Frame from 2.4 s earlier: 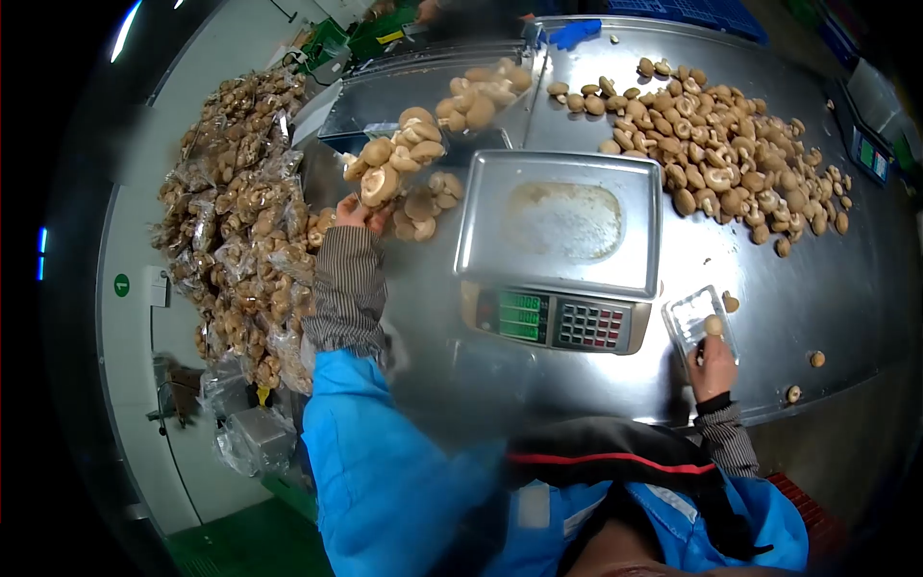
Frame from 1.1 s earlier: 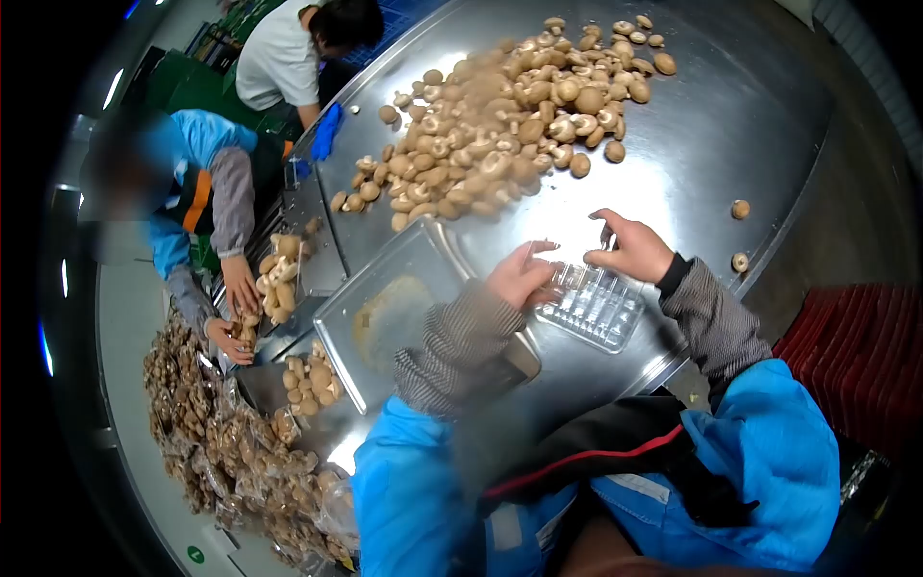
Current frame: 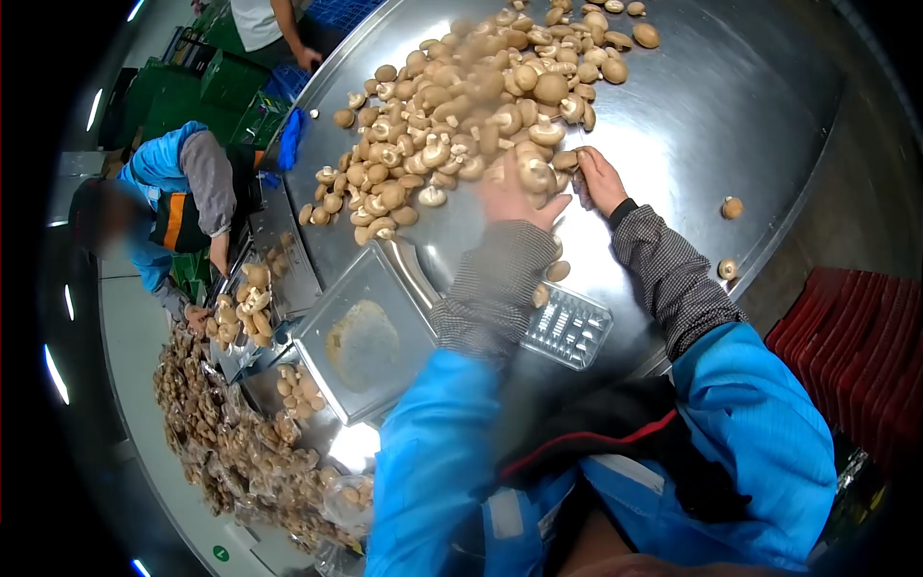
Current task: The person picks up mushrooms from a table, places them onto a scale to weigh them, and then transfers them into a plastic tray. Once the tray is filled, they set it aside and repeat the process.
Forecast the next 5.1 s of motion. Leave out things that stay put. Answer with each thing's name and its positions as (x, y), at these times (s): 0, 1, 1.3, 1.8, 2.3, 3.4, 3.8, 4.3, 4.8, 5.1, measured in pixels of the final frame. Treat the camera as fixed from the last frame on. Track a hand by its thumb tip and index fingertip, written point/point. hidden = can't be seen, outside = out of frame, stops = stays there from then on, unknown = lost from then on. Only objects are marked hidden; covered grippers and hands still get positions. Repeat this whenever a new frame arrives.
clear plastic tray of mushrooms: (545, 173) (540, 260) (475, 299) (383, 328) (365, 343) (357, 338) (358, 349) (358, 349) (346, 337) (349, 327)
brown mushroom: hidden hidden hidden (506, 205) (376, 349) (326, 383) stops
brown mushroom: hidden hidden hidden hidden hidden (447, 296) (404, 341) (347, 403) (362, 403) (368, 393)
left hand: (565, 205)/(510, 152) (498, 267)/(460, 230) (434, 284)/(428, 265) (358, 340)/(352, 318) (397, 396)/(352, 370) (345, 369)/(315, 353) (351, 405)/(343, 393) (378, 391)/(367, 381) (364, 374)/(360, 367) (365, 368)/(360, 360)
right hand: (578, 156)/(570, 159) (579, 233)/(561, 231) (492, 285)/(488, 268) (505, 279)/(511, 251) (405, 339)/(396, 323) (457, 294)/(457, 270) (426, 325)/(423, 304) (381, 387)/(367, 382) (376, 374)/(360, 362) (386, 381)/(377, 368)

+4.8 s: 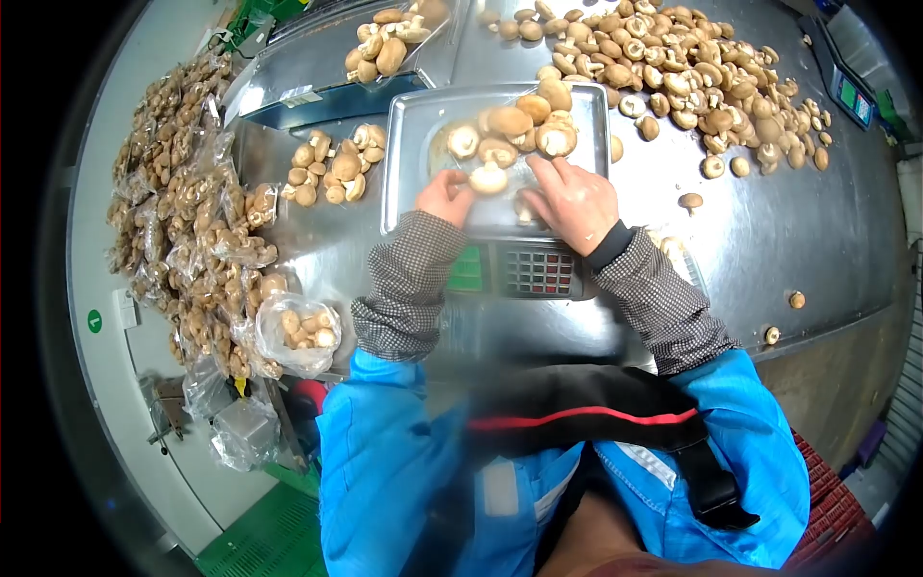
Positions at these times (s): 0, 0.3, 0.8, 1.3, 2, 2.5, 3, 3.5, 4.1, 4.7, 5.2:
clear plastic tray of mushrooms: (508, 137) (514, 132) (508, 126) (510, 122) (506, 132) (531, 139) (526, 128) (508, 128) (407, 44) (355, 35) (355, 35)
clear plastic tray of mushrooms: (678, 260) (678, 260) (678, 260) (678, 260) (678, 260) (669, 277) (667, 279) (670, 273) (666, 267) (663, 270) (652, 263)
brown mushroom: (529, 211) (536, 206) (527, 154) (518, 150) (518, 159) (518, 159) (518, 159) (518, 159) hidden hidden hidden
left hand: (469, 190)/(460, 181) (472, 185)/(463, 175) (484, 187)/(468, 180) (477, 173)/(466, 178) (464, 203)/(450, 198) (516, 157)/(508, 156) (489, 149)/(483, 147) (456, 166)/(448, 158) (389, 87)/(372, 93) (417, 167)/(400, 153) (513, 404)/(499, 391)
right hand: (534, 196)/(535, 169) (532, 212)/(537, 191) (537, 179)/(540, 167) (532, 159)/(533, 149) (636, 241)/(644, 236) (649, 299)/(642, 288) (647, 298)/(643, 289) (649, 296)/(647, 299) (646, 294)/(653, 300) (643, 291)/(652, 292) (633, 284)/(650, 269)

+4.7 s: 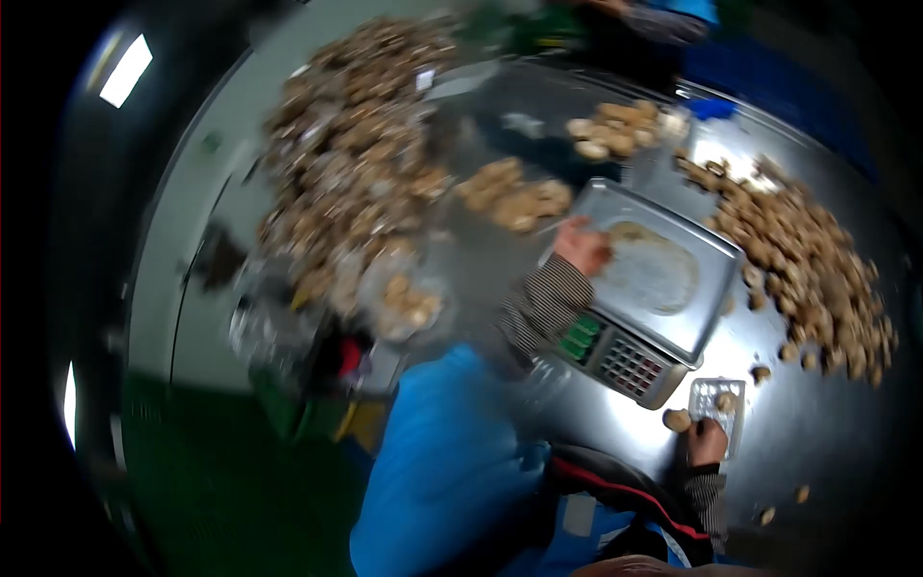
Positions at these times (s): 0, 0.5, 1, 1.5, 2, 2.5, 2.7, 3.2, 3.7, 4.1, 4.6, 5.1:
clear plastic tray of mushrooms: (715, 415) (697, 440) hidden hidden hidden (739, 468) (758, 445) (825, 443) (824, 346) (818, 359) (796, 397) (749, 341)
left hand: (599, 238)/(588, 220) (553, 456)/(546, 441) (496, 507)/(492, 498) (473, 515)/(469, 507) (507, 498)/(503, 489) (658, 461)/(656, 434) (711, 417)/(702, 390) (798, 376)/(787, 343) (812, 348)/(805, 287) (803, 385)/(812, 329) (799, 387)/(793, 347) (751, 317)/(746, 297)
right hand: (694, 425)/(699, 429) (689, 416)/(705, 412) (659, 397)/(675, 389) (621, 412)/(636, 403) (665, 396)/(676, 388) (734, 426)/(739, 418) (708, 462)/(718, 450) (834, 423)/(835, 417) (824, 348)/(824, 343) (818, 361)/(812, 353) (807, 397)/(799, 386) (764, 349)/(756, 341)

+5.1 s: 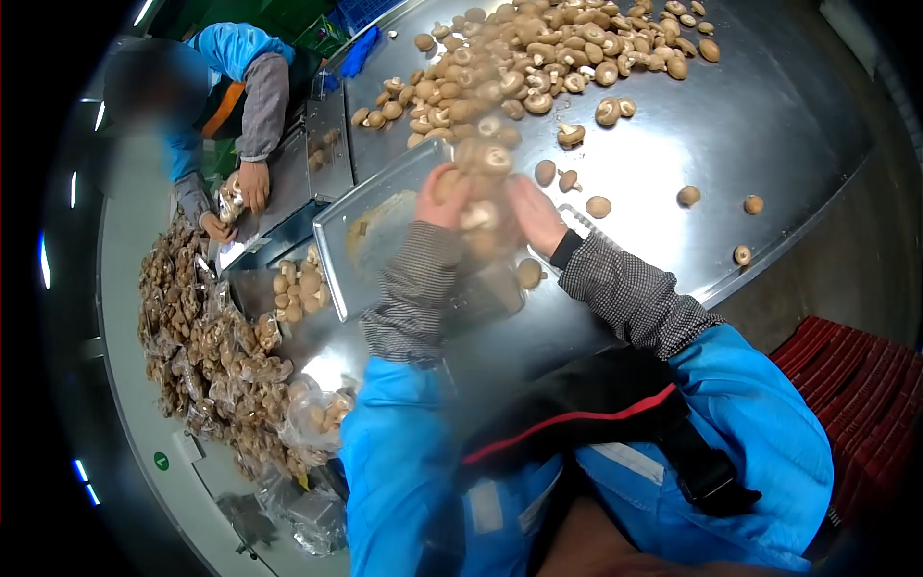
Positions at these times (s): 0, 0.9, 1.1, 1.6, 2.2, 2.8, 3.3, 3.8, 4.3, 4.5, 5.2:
clear plastic tray of mushrooms: (486, 199) (398, 217) (400, 214) (401, 211) (396, 214) (386, 224) (389, 227) (384, 226) (327, 201) (291, 192) (249, 198)
clear plastic tray of mushrooms: (584, 234) (584, 234) (584, 234) (584, 234) (584, 234) (584, 234) (584, 234) (584, 234) (569, 257) (561, 255) (583, 246)
brown mushroom: hidden hidden hidden hidden (428, 181) (398, 200) (398, 200) (398, 200) hidden hidden hidden
left hand: (470, 180)/(459, 168) (391, 230)/(364, 195) (394, 230)/(375, 197) (390, 228)/(374, 193) (368, 235)/(351, 202) (333, 260)/(325, 246) (387, 279)/(380, 277) (377, 271)/(368, 262) (326, 250)/(317, 236) (293, 222)/(294, 224) (552, 204)/(548, 184)
right hand: (511, 184)/(510, 181) (425, 232)/(411, 213) (418, 236)/(403, 228) (448, 205)/(427, 186) (428, 185)/(420, 158) (517, 204)/(519, 195) (560, 283)/(570, 276) (564, 277)/(573, 275) (580, 255)/(585, 253) (577, 257)/(582, 255) (590, 206)/(598, 173)

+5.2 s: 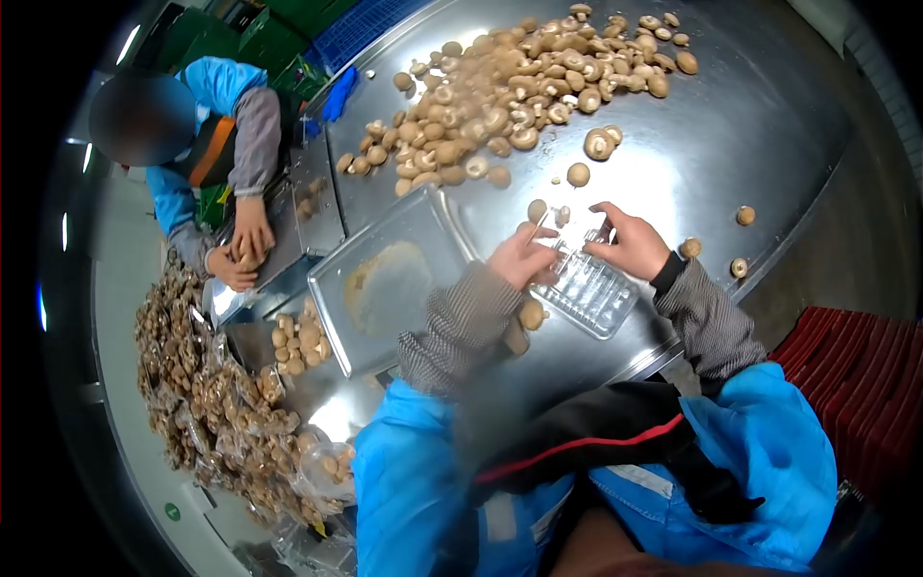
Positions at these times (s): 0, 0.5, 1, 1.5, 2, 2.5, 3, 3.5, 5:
clear plastic tray of mushrooms: (584, 284) (625, 116) (560, 129) (587, 176) (471, 229) (409, 273) (406, 276) (404, 275) (283, 245)
left hand: (550, 247)/(544, 225) (537, 137)/(477, 116) (579, 155)/(524, 118) (564, 136)/(577, 147) (434, 207)/(427, 189) (361, 265)/(349, 246) (391, 347)/(387, 340) (406, 327)/(393, 326) (292, 282)/(299, 276)
right hand: (589, 246)/(594, 210) (644, 120)/(643, 118) (582, 121)/(577, 124) (620, 154)/(605, 155) (500, 216)/(495, 222) (465, 290)/(463, 281) (569, 304)/(578, 298) (581, 324)/(588, 319) (580, 324)/(577, 317)

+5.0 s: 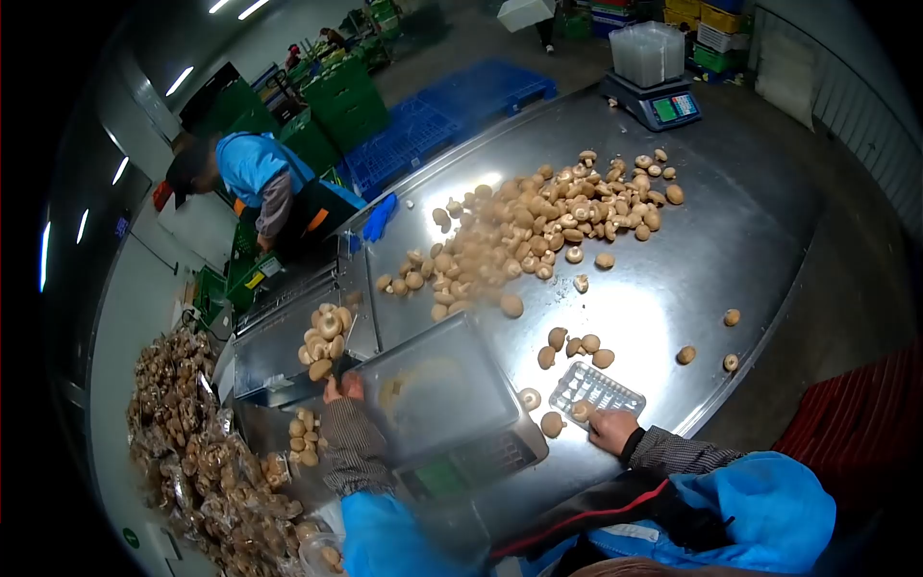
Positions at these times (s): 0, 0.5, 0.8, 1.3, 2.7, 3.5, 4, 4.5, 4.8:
clear plastic tray: (597, 400) (599, 399) (598, 398) (598, 399) (668, 335) (647, 354) (669, 260) (637, 225) (601, 237)
small pale mushroom: (581, 283) (581, 283) (581, 283) (581, 283) (583, 279) (420, 549) hidden hidden hidden
left hand: (328, 376)/(334, 373) (447, 386)/(448, 383) (484, 401)/(482, 393) (503, 406)/(500, 397) (590, 298)/(594, 286) (424, 547)/(411, 546) (583, 319)/(562, 292) (623, 254)/(575, 218) (621, 258)/(580, 225)
right hand: (595, 426)/(592, 421) (596, 435)/(604, 423) (593, 430)/(598, 426) (594, 426)/(596, 427) (662, 310)/(661, 313) (640, 328)/(637, 330) (687, 247)/(687, 247) (645, 212)/(644, 206) (617, 221)/(615, 221)

